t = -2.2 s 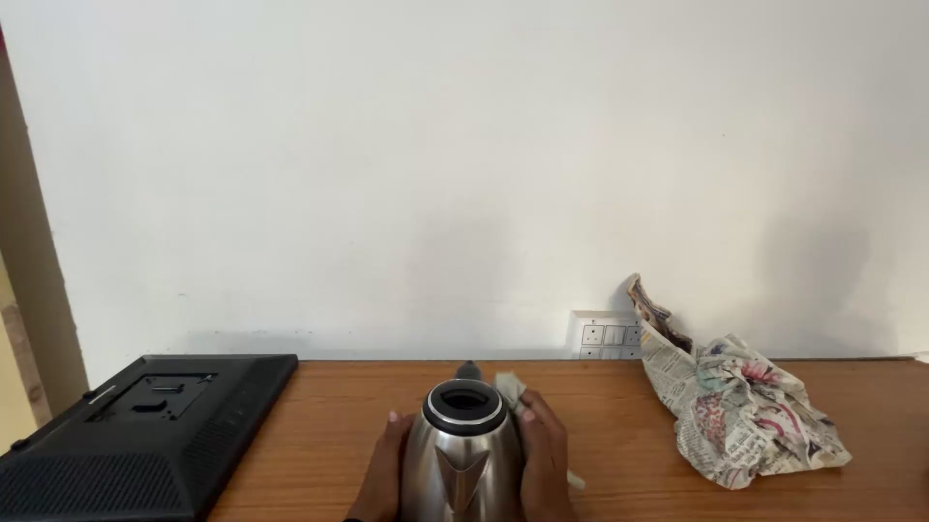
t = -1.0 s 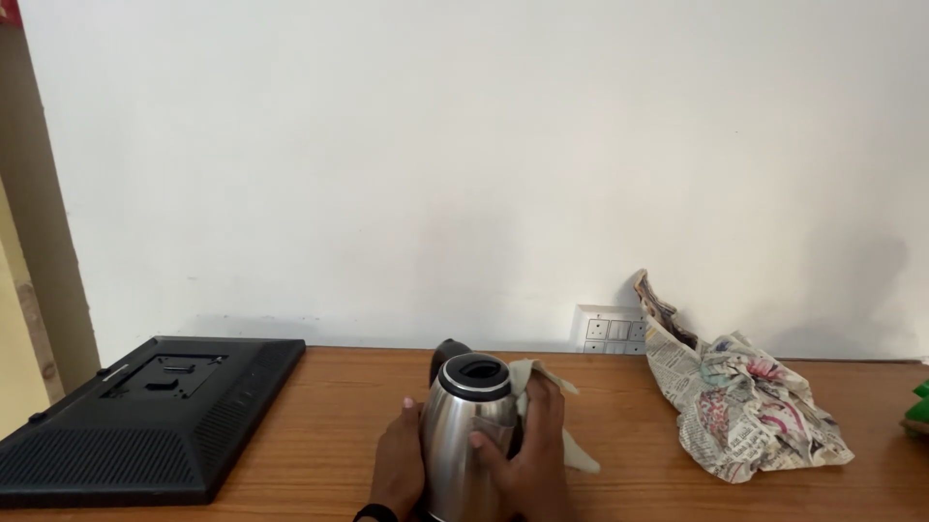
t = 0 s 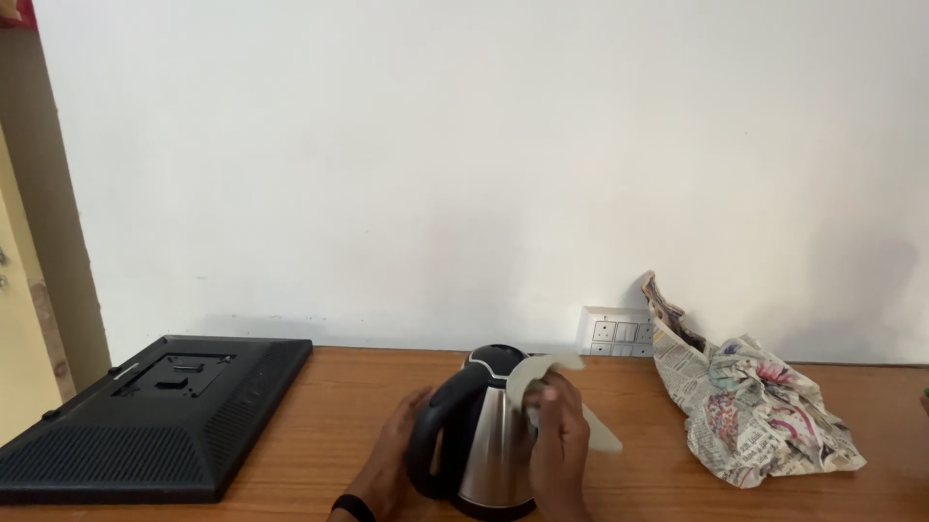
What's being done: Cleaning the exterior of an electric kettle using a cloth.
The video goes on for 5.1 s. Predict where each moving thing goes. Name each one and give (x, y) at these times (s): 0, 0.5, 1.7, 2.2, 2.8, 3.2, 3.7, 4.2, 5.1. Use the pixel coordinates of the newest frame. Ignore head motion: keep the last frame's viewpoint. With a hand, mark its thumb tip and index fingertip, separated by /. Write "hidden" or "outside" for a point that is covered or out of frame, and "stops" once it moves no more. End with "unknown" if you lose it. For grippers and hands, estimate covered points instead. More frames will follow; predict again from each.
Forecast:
stainless steel electric kettle: (486, 432) (481, 421) (464, 402) (475, 403) (473, 400) (476, 404) (487, 413) (475, 415) (487, 445)
beige cleaning cloth: (552, 391) (527, 408) (512, 419) (517, 404) (553, 465) (522, 410) (554, 425) (570, 420) (556, 407)
left hand: (416, 397)/(432, 389) (495, 461)/(430, 392) (498, 444)/(438, 373) (484, 451)/(449, 369) (473, 445)/(442, 369) (490, 446)/(450, 376) (441, 402)/(417, 387) (411, 401)/(410, 392) (431, 407)/(442, 385)
right hand: (549, 392)/(528, 398) (507, 421)/(529, 382) (499, 446)/(500, 396) (509, 428)/(497, 381) (492, 474)/(486, 457) (516, 431)/(512, 402) (494, 429)/(525, 380) (520, 411)/(539, 381) (543, 408)/(540, 382)

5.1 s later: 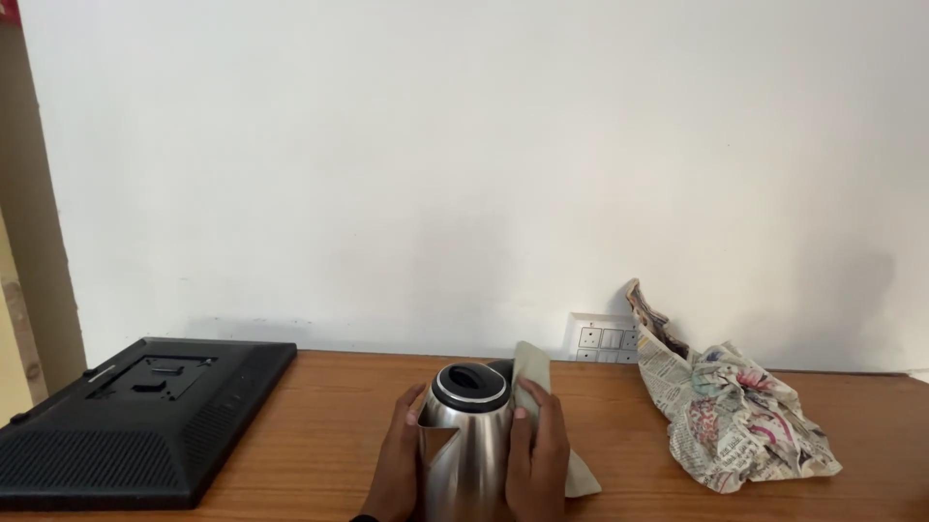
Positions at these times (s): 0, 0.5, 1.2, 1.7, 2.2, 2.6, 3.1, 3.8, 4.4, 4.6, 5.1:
stainless steel electric kettle: (467, 445) (481, 445) (485, 446) (496, 446) (498, 448) (493, 446) (483, 440) (486, 436) (483, 433) (487, 437) (495, 440)
beige cleaning cloth: (537, 406) (544, 408) (545, 448) (554, 432) (583, 411) (570, 417) (517, 428) (502, 443) (496, 442) (507, 441) (554, 428)
left hand: (410, 406)/(424, 383) (422, 416)/(421, 404) (450, 442)/(423, 392) (487, 475)/(447, 398) (487, 467)/(452, 397) (482, 464)/(449, 393) (487, 463)/(444, 396) (489, 458)/(449, 394) (489, 461)/(443, 394) (493, 458)/(447, 390) (497, 455)/(448, 388)
right hand: (524, 408)/(522, 381) (571, 409)/(547, 400) (560, 422)/(524, 423) (552, 433)/(543, 437) (574, 413)/(565, 405) (598, 395)/(567, 384) (531, 427)/(526, 409) (468, 444)/(480, 421) (498, 404)/(494, 437) (515, 388)/(493, 375) (583, 382)/(547, 380)

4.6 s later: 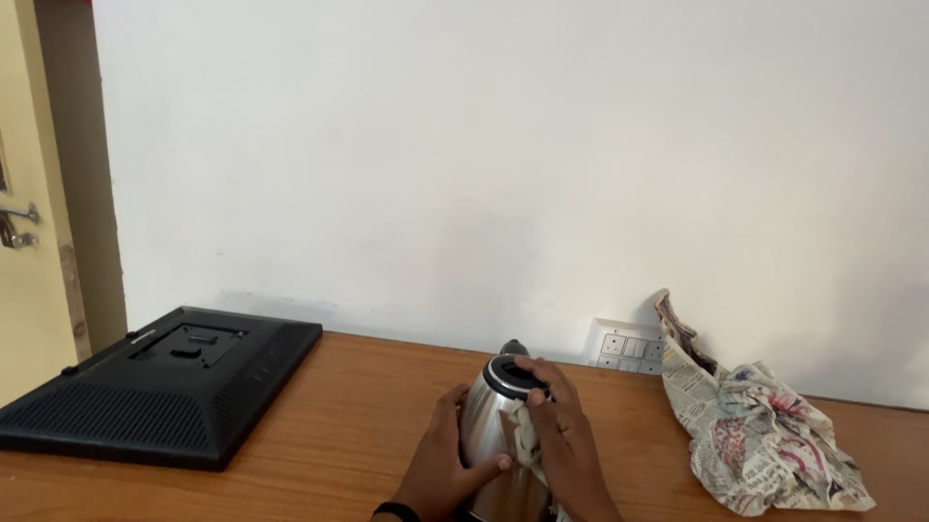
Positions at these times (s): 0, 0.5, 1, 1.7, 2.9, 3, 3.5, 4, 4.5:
beige cleaning cloth: (525, 439) (572, 430) (570, 448) (558, 411) (557, 386) (562, 387) (586, 393) (554, 399) (526, 397)
left hand: (510, 455)/(465, 384) (513, 452)/(467, 382) (513, 447)/(468, 381) (489, 435)/(461, 386) (430, 402)/(435, 410) (448, 403)/(440, 410) (399, 383)/(416, 407) (493, 449)/(447, 385) (472, 428)/(436, 394)
right hand: (537, 387)/(514, 372) (605, 387)/(567, 381) (586, 412)/(561, 416) (569, 416)/(562, 394) (556, 414)/(560, 393) (573, 413)/(557, 404) (534, 422)/(587, 388) (557, 420)/(557, 389) (516, 448)/(521, 402)

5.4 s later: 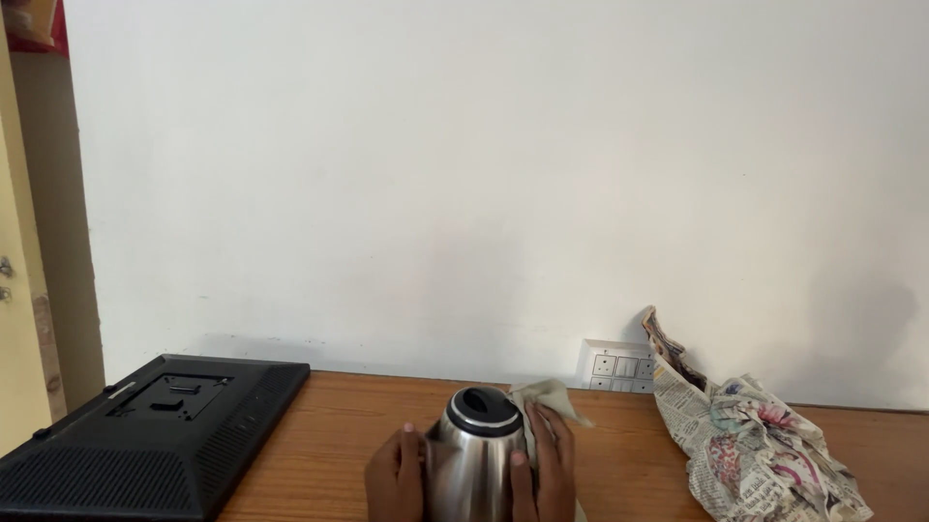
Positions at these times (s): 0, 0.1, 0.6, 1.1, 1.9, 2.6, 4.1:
stainless steel electric kettle: (478, 460) (478, 460) (480, 456) (496, 455) (486, 454) (491, 456) (501, 429)
beige cleaning cloth: (544, 413) (539, 404) (563, 488) (560, 412) (555, 435) hidden (479, 451)
left hand: (405, 423)/(430, 435) (410, 424)/(427, 449) (418, 421)/(426, 431) (405, 429)/(416, 444) (424, 426)/(422, 443) (423, 425)/(420, 443) (441, 434)/(455, 445)
right hand: (522, 445)/(532, 407) (525, 442)/(530, 401) (513, 450)/(532, 401) (551, 448)/(553, 409) (552, 430)/(558, 409) unknown

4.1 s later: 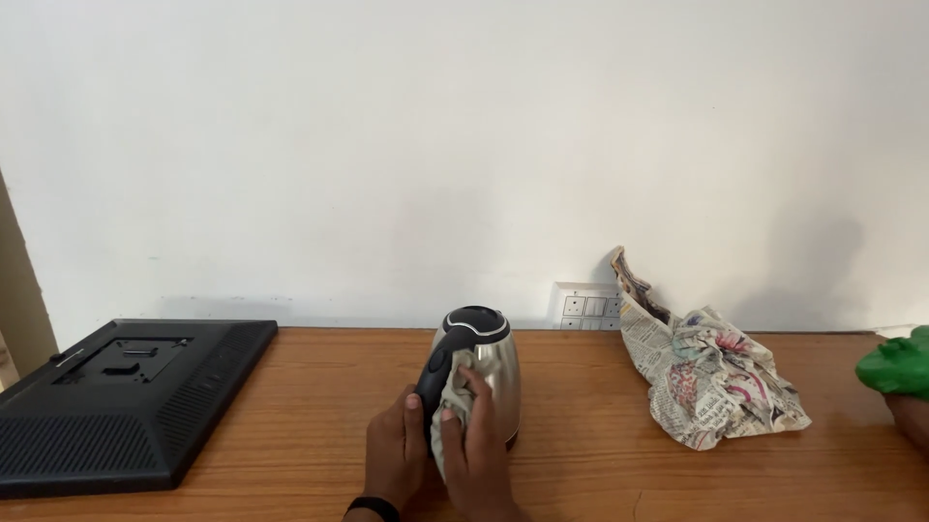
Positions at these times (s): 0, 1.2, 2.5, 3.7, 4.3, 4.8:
stainless steel electric kettle: (475, 384) (469, 390) (459, 394) (452, 407) (466, 411) (431, 407)
beige cleaning cloth: (453, 406) (518, 419) (510, 377) (438, 393) (501, 408) (464, 380)
left hand: (415, 393)/(429, 402) (444, 411)/(424, 385) (434, 414)/(413, 367) (376, 392)/(388, 385) (393, 391)/(418, 390) (373, 383)/(403, 372)
right hand: (449, 407)/(458, 370) (535, 385)/(524, 371) (484, 395)/(502, 360) (433, 423)/(432, 385) (520, 380)/(515, 358) (424, 414)/(464, 360)

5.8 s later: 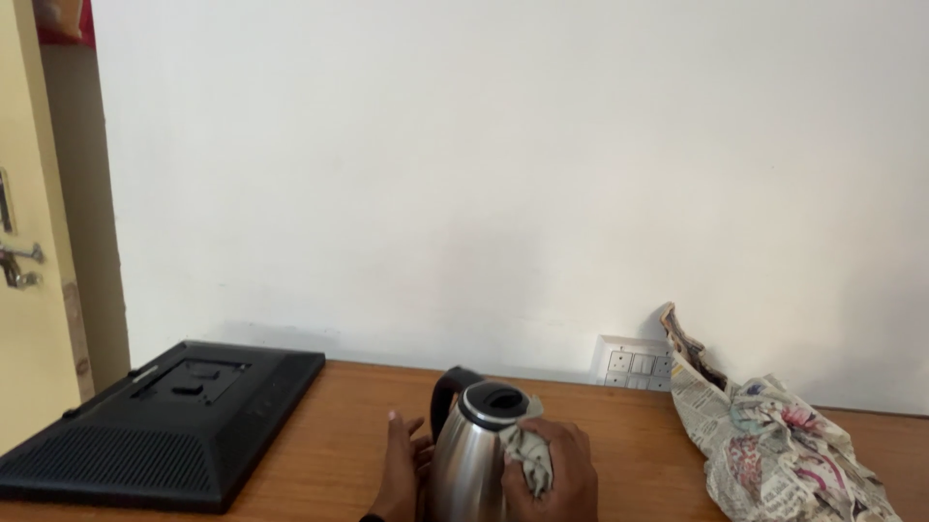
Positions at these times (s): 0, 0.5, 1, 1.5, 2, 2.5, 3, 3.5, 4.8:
stainless steel electric kettle: (480, 454) (495, 459) (497, 450) (506, 438) (461, 444) (490, 453) (504, 455) (506, 450) (495, 447)
beige cleaning cloth: (530, 454) (551, 424) (549, 434) (524, 472) (564, 456) (557, 445) (554, 447) (595, 472) (542, 429)
left hand: (391, 414)/(422, 419) (388, 419)/(425, 449) (450, 458)/(456, 449) (449, 441)/(434, 413) (400, 412)/(413, 401) (431, 426)/(446, 416) (500, 469)/(453, 407) (505, 465)/(453, 400) (484, 451)/(468, 411)
right hand: (515, 456)/(527, 423) (551, 438)/(556, 403) (551, 438)/(544, 416) (486, 475)/(523, 412) (560, 439)/(561, 415) (564, 427)/(561, 406) (564, 437)/(550, 419) (627, 443)/(614, 424) (531, 443)/(534, 413)

